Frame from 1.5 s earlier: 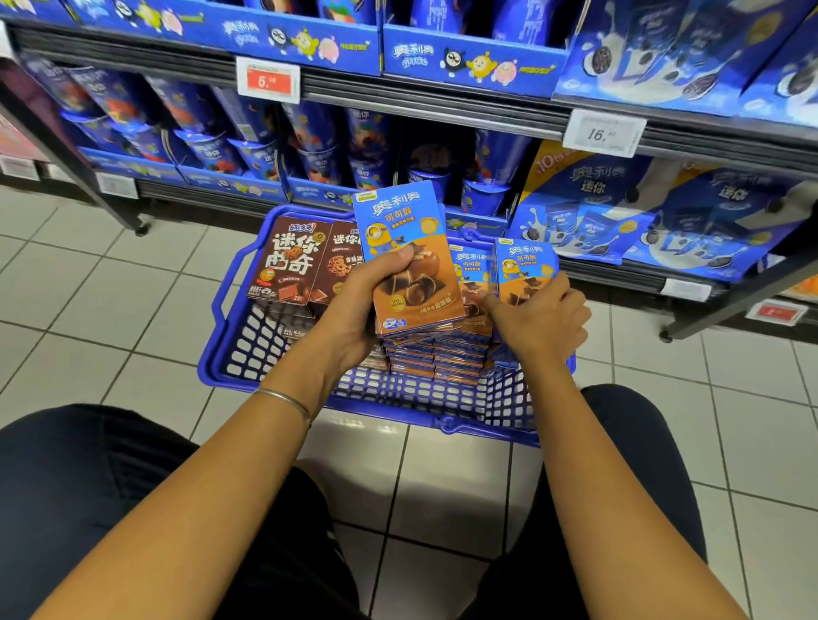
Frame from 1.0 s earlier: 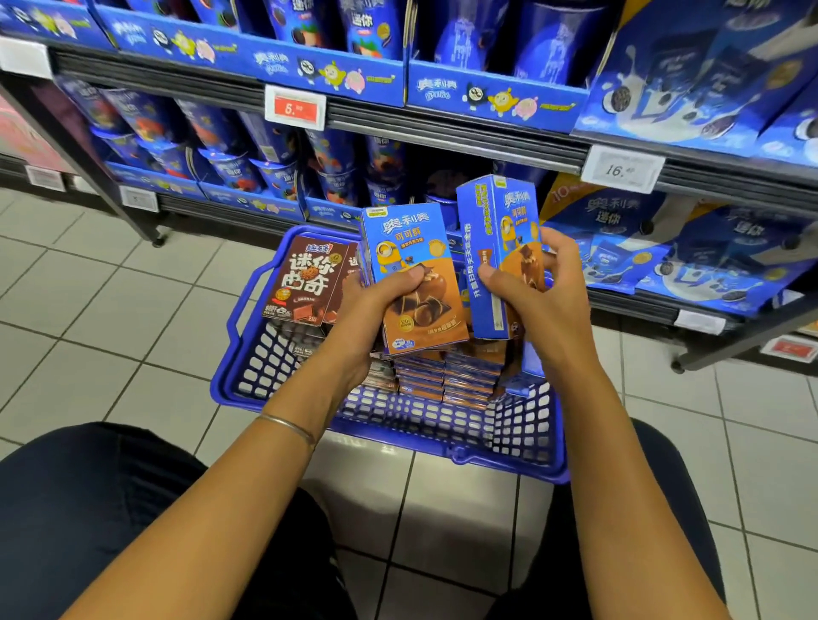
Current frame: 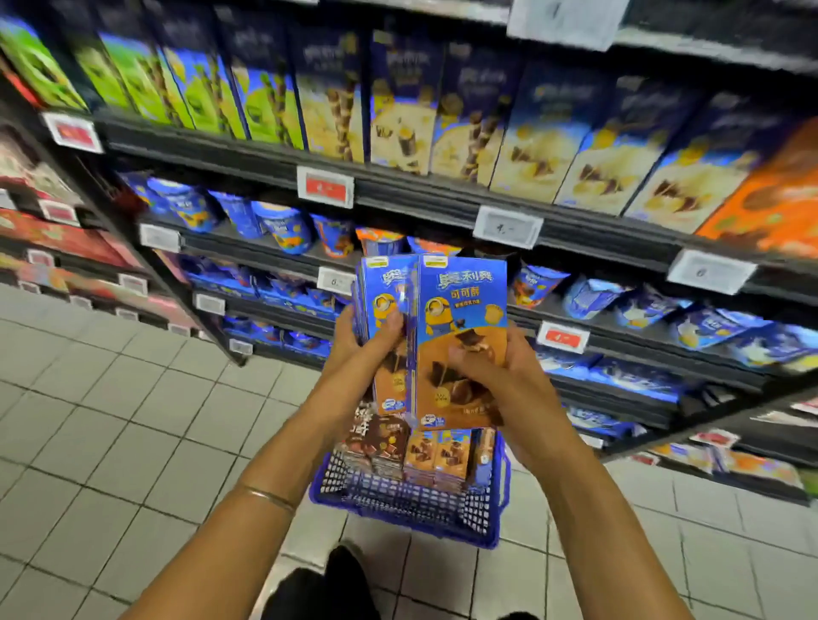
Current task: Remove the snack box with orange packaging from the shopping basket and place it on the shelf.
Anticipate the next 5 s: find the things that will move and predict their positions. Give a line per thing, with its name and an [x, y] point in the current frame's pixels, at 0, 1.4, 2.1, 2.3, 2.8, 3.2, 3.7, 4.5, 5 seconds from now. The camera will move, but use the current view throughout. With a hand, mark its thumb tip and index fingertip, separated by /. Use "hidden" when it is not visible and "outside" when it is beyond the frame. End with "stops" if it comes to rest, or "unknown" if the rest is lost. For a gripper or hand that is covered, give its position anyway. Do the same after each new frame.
blue and orange Oreo box: [460, 343] hidden outside outside outside hidden hidden outside outside
blue and orange Oreo box: [390, 332] hidden hidden hidden hidden hidden hidden outside outside

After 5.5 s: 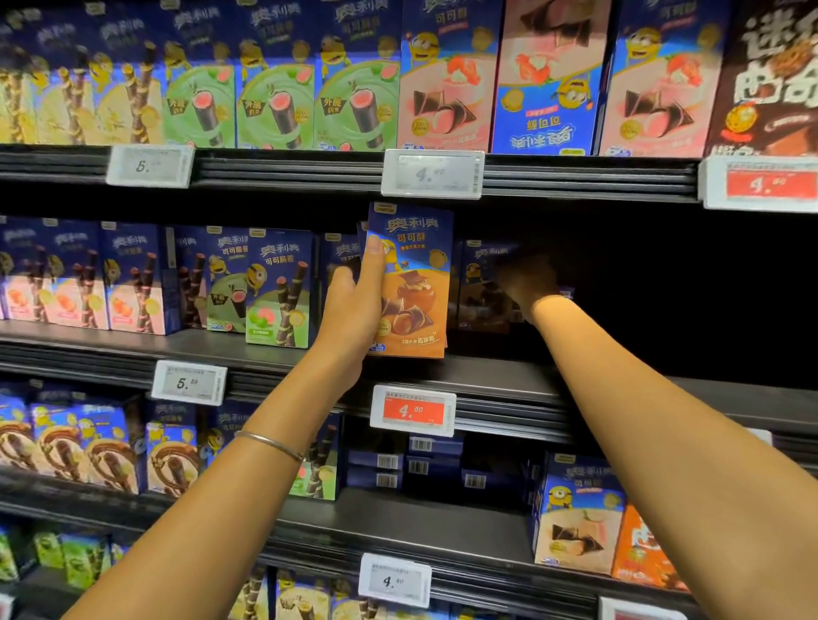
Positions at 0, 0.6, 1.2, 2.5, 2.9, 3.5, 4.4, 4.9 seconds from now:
blue and orange Oreo box: [410, 280] [464, 279] [572, 291] [554, 284] [554, 284] [546, 294] stops
blue and orange Oreo box: hidden [405, 280] [428, 284] [461, 286] [449, 292] stops
left hand: [369, 240]/[379, 270] [402, 225]/[423, 268] [419, 263]/[400, 271] [462, 279]/[428, 258] [482, 298]/[404, 237] [482, 287]/[438, 235] [471, 284]/[436, 234] [468, 283]/[452, 232]
right hand: [489, 260]/[505, 266] [470, 277]/[479, 256] [563, 290]/[583, 275] [471, 289]/[482, 269] [492, 299]/[478, 275] [504, 271]/[507, 225] [506, 266]/[511, 230] [543, 254]/[549, 266]

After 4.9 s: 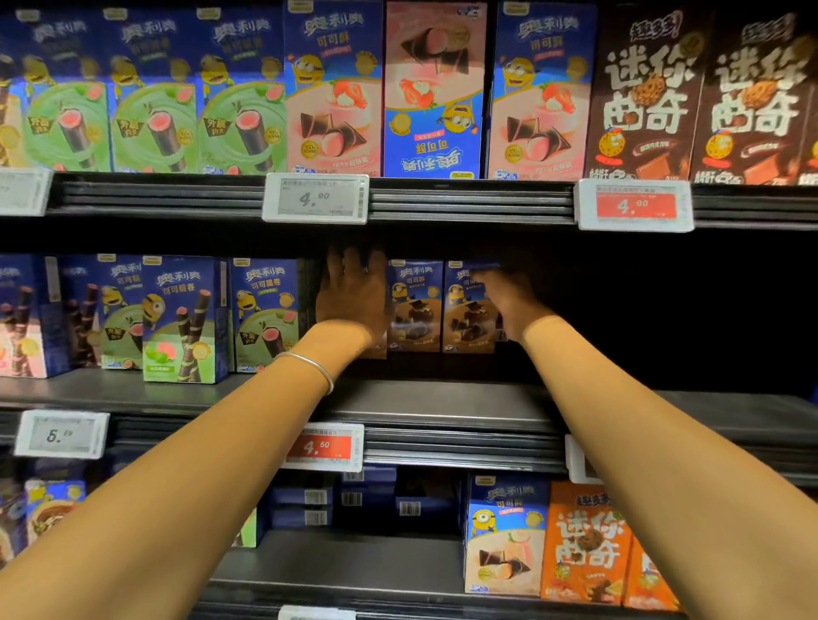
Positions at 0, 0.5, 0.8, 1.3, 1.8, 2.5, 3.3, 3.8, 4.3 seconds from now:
blue and orange Oreo box: [470, 307] [427, 334] hidden hidden hidden hidden hidden hidden hidden
blue and orange Oreo box: [373, 311] [325, 330] hidden hidden hidden hidden hidden hidden hidden
left hand: [392, 303]/[373, 253] [227, 327]/[272, 321] outside outside outside outside outside outside outside
right hand: [466, 272]/[473, 282] [474, 346]/[467, 330] outside outside outside outside outside outside outside

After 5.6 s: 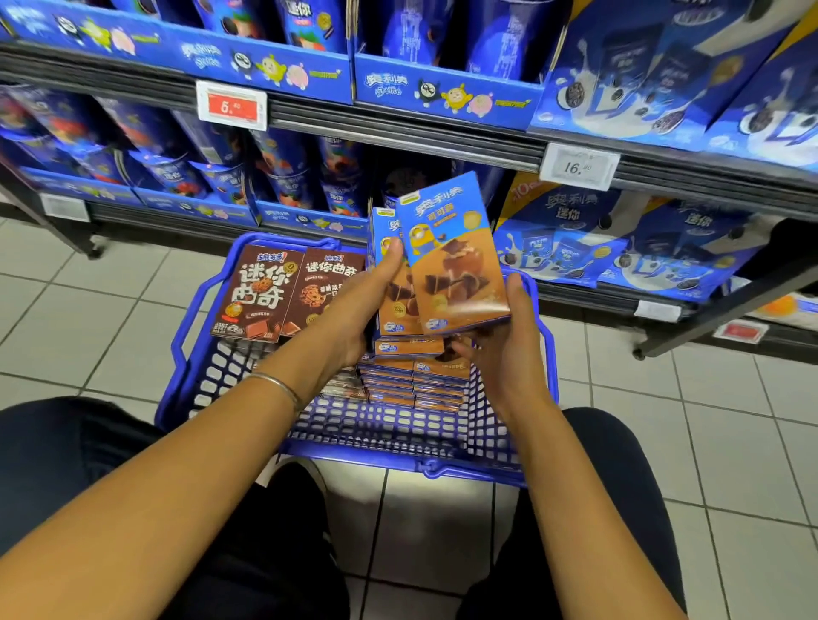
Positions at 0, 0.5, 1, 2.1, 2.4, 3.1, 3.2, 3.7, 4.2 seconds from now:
blue and orange Oreo box: [454, 254] [432, 268] [417, 266] [398, 264] [380, 286] [332, 230] [321, 206] hidden hidden
blue and orange Oreo box: hidden hidden [443, 355] [480, 225] [427, 235] [391, 209] [387, 183] hidden hidden
left hand: [403, 241]/[428, 275] [377, 219]/[422, 264] [406, 236]/[434, 251] [375, 222]/[418, 246] [379, 225]/[420, 250] [344, 195]/[388, 217] [339, 169]/[386, 201] unknown
right hand: [502, 273]/[456, 280] [455, 276]/[441, 252] [505, 255]/[450, 262] [502, 256]/[511, 244] [436, 263]/[454, 251] [394, 215]/[395, 210] [386, 192]/[387, 193] unknown

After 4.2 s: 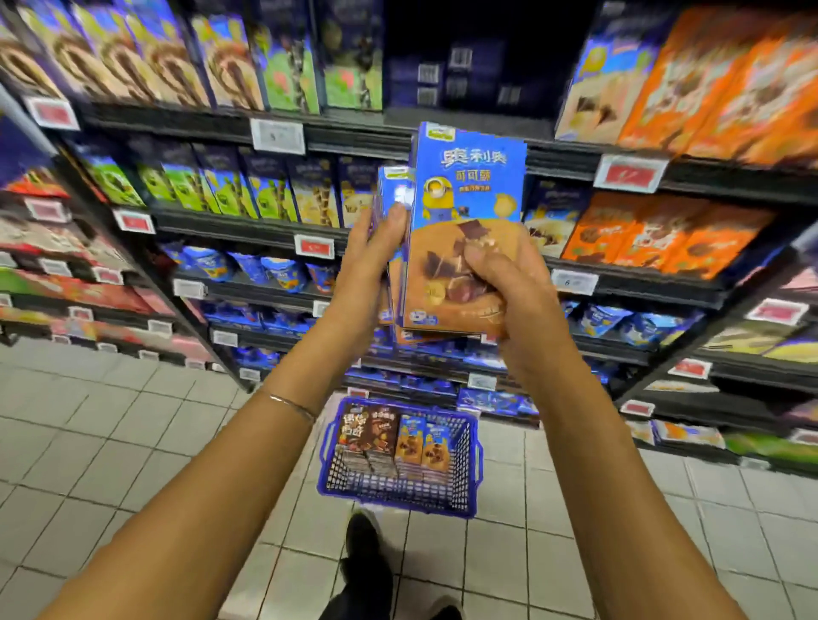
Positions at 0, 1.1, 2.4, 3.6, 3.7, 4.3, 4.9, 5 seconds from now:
blue and orange Oreo box: [392, 243] outside outside outside outside outside outside outside
blue and orange Oreo box: [463, 230] outside outside outside stops
left hand: [405, 215]/[398, 213] outside outside outside outside outside stops
right hand: [464, 252]/[465, 229] outside outside outside outside outside outside outside

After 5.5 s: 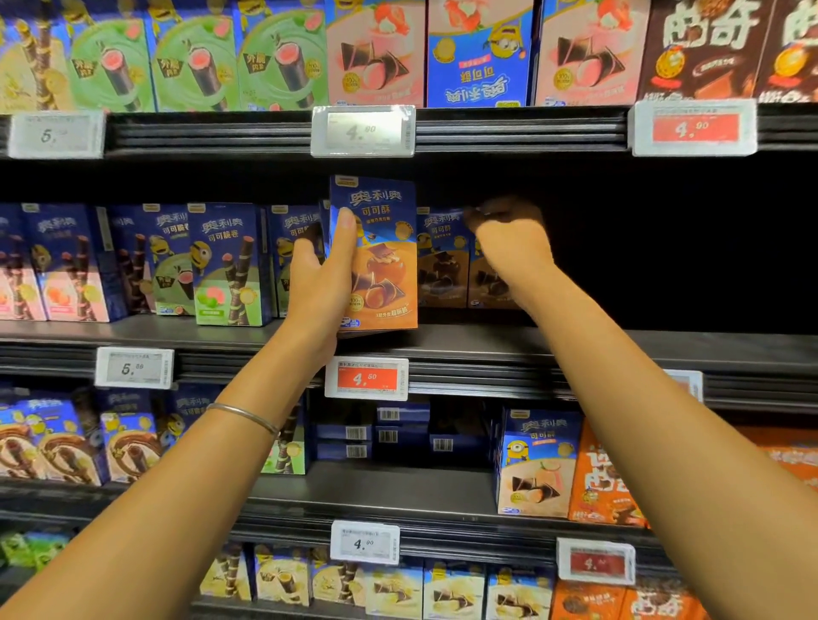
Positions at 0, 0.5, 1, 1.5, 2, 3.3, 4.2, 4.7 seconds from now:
blue and orange Oreo box: hidden hidden [309, 264] [298, 266] [307, 266] [457, 264] [440, 264] [440, 263]
blue and orange Oreo box: hidden [337, 254] [426, 260] [408, 263] [386, 261] [378, 264] stops
left hand: [340, 214]/[338, 238] [329, 202]/[344, 226] [265, 217]/[282, 244] [249, 221]/[273, 246] [258, 219]/[282, 246] [410, 236]/[381, 183] [459, 266]/[442, 185] [455, 264]/[440, 205]
right hand: [468, 219]/[472, 224] [390, 244]/[408, 227] [436, 256]/[454, 244] [437, 278]/[440, 276] [394, 263]/[415, 231] [478, 271]/[477, 252] [493, 249]/[500, 244] [497, 251]/[502, 246]

